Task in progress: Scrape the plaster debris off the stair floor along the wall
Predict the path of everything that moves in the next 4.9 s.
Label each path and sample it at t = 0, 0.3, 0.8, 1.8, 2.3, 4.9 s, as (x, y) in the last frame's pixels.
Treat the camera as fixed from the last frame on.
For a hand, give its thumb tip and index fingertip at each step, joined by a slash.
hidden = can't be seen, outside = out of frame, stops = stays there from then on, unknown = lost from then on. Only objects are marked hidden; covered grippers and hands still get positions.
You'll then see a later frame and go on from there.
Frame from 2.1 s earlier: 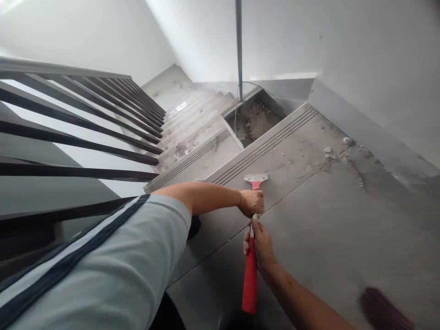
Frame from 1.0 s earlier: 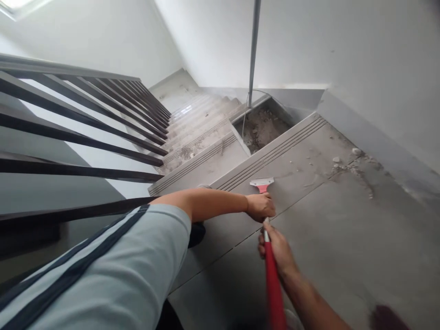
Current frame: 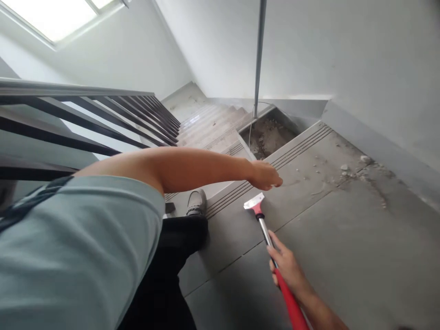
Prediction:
red-handled floor scraper: (272, 253) (272, 256) (249, 267) (236, 242) (246, 235) (287, 219)
left hand: (268, 187)/(273, 187) (241, 188)/(246, 187) (232, 179)/(236, 180) (248, 157)/(248, 160) (244, 158)/(244, 161) (232, 149)/(233, 155)
right hand: (269, 252)/(270, 238) (268, 251)/(269, 237) (249, 273)/(252, 261) (234, 236)/(241, 239) (249, 219)/(250, 227) (288, 180)/(294, 182)

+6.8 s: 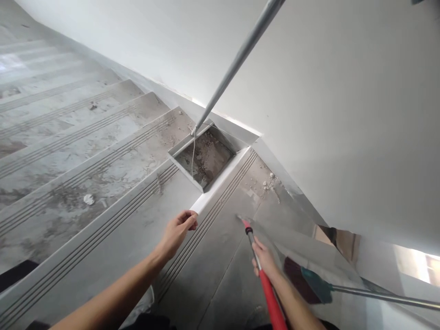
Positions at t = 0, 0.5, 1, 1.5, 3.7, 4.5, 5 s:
red-handled floor scraper: (261, 269) (266, 265) (271, 263) (263, 243) (258, 276) (254, 290) (262, 239)
left hand: (198, 215)/(198, 220) (199, 216)/(198, 221) (197, 216)/(196, 221) (195, 217)/(195, 221) (196, 213)/(196, 217) (219, 219)/(218, 222) (222, 219)/(221, 222)

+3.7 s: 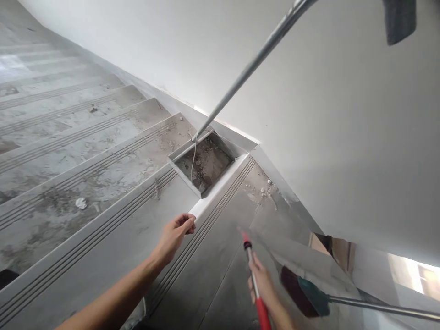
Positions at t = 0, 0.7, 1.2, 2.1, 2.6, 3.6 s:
red-handled floor scraper: (255, 284) (251, 300) (260, 245) (243, 284) (240, 249) hidden
left hand: (197, 216)/(196, 221) (219, 223)/(217, 227) (222, 224)/(220, 227) (206, 210)/(203, 212) (199, 208)/(198, 210) (211, 219)/(208, 222)
right hand: (250, 261)/(251, 255) (246, 287)/(247, 272) (252, 222)/(253, 214) (236, 274)/(235, 260) (237, 224)/(240, 216) unknown

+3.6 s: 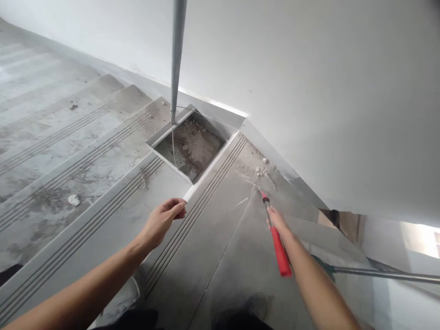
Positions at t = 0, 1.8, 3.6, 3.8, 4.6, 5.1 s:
red-handled floor scraper: hidden (256, 243) hidden hidden (267, 242) (264, 223)
left hand: (187, 204)/(186, 208) (188, 212)/(186, 218) (176, 207)/(177, 213) (176, 207)/(176, 211) (188, 207)/(186, 213) (204, 219)/(202, 224)

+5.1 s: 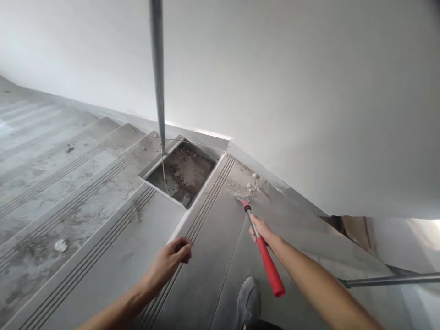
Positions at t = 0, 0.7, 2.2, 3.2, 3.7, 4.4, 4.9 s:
red-handled floor scraper: (260, 240) (242, 252) (245, 222) (260, 224) (247, 208) (246, 204) (246, 193)
left hand: (194, 244)/(192, 250) (247, 254)/(254, 271) (253, 224)/(262, 236) (255, 213)/(265, 226) (254, 206)/(264, 214) (257, 197)/(265, 205) (251, 196)/(260, 205)
right hand: (250, 217)/(249, 225) (235, 217)/(237, 220) (240, 201)/(236, 198) unknown

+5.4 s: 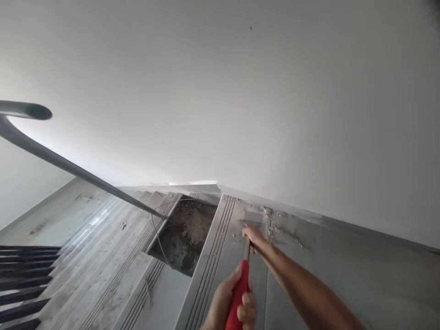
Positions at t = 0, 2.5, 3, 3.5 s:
red-handled floor scraper: (245, 263) (252, 256) (259, 238) (265, 245)
left hand: (241, 250)/(247, 266) (259, 287)/(262, 289) (264, 262)/(271, 277) (263, 268)/(263, 269)
right hand: (245, 223)/(242, 216) (252, 232)/(250, 225) (256, 217)/(254, 211) unknown

